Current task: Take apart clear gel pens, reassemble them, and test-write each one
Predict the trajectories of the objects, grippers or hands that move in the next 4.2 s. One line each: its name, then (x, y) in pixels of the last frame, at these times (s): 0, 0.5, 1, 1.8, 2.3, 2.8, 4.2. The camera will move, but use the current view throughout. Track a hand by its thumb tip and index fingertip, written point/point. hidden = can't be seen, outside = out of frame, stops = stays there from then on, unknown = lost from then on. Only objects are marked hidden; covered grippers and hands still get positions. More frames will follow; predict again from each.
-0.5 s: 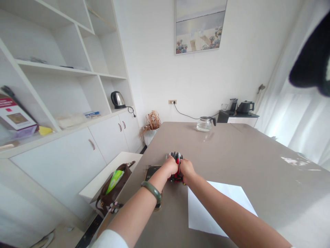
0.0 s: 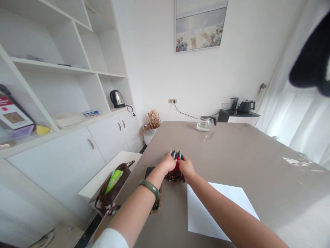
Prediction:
black smartphone: (152, 186) (152, 186) (152, 186) (137, 180) stops
left hand: (177, 157)/(176, 157) (177, 159)/(175, 158) (163, 212)/(144, 184) (135, 199)/(119, 178) (165, 175)/(155, 162) unknown

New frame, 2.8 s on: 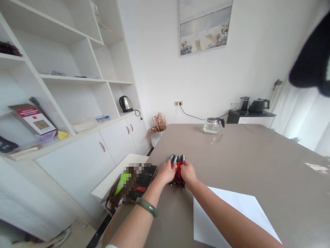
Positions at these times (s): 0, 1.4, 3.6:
black smartphone: (142, 180) (142, 180) (116, 176)
right hand: (183, 168)/(179, 166) (175, 149)/(174, 154) (178, 145)/(178, 138)

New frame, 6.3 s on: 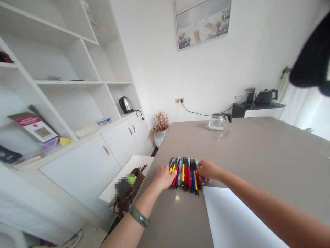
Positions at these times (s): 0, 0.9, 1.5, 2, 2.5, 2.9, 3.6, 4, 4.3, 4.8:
bundle of multicolored pens: (185, 174) (179, 172) (174, 176) (175, 178) (173, 178) (175, 181) (172, 170) (172, 172) (171, 175) (176, 184)
left hand: (177, 171)/(172, 168) (181, 166)/(170, 164) (178, 167)/(177, 165) (188, 194)/(184, 173) (183, 190)/(178, 173) (187, 197)/(180, 177) (178, 159)/(177, 164) (179, 175)/(176, 164) (178, 178)/(176, 169) (180, 191)/(177, 180)
right hand: (197, 173)/(197, 172) (182, 169)/(187, 174) (174, 179)/(175, 171) (181, 196)/(180, 170) (180, 193)/(182, 169) (180, 198)/(179, 176) (169, 167)/(171, 166) (176, 183)/(177, 164) (176, 187)/(177, 167) (179, 198)/(180, 177)

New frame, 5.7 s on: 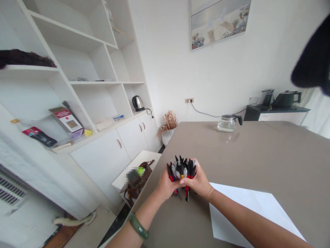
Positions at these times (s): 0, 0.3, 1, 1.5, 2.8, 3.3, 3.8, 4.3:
bundle of multicolored pens: (181, 176) (181, 180) (184, 179) (185, 182) (176, 159) stops
left hand: (186, 183)/(178, 168) (187, 190)/(184, 176) (185, 185)/(182, 171) (187, 192)/(185, 178) unknown
right hand: (181, 182)/(186, 164) (181, 191)/(183, 172) (184, 183)/(187, 170) (185, 189)/(188, 175) (176, 149)/(177, 150) unknown

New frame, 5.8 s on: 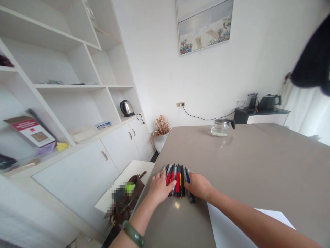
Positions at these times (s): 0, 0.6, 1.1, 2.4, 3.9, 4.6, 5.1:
bundle of multicolored pens: (177, 180) (177, 182) (176, 180) (177, 191) (177, 190) (175, 185) (173, 186)
small bunch of clear gel pens: hidden hidden hidden hidden (190, 188) (192, 190) (203, 190)
left hand: (174, 180)/(165, 170) (177, 184)/(165, 171) (188, 206)/(165, 173) (171, 190)/(168, 185) (171, 188)/(162, 179) (171, 185)/(163, 178) (170, 184)/(163, 178)
right hand: (188, 184)/(189, 182) (184, 181)/(186, 189) (173, 157)/(171, 164) (197, 191)/(195, 192) (193, 179)/(194, 182) (185, 182)/(187, 179) (197, 185)/(201, 188)

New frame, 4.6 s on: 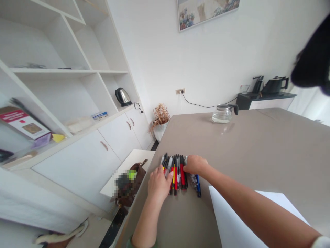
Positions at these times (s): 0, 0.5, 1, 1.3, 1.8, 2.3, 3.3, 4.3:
small bunch of clear gel pens: (193, 176) (205, 175) (200, 175) (202, 175) (201, 179) stops
clear gel pens: hidden (178, 172) (178, 172) (178, 172) (178, 172) (176, 171) hidden (199, 178)
right hand: (185, 169)/(188, 166) (198, 171)/(203, 174) (196, 169)/(203, 176) (200, 173)/(203, 172) (185, 171)/(186, 174) (176, 167)/(178, 164) unknown

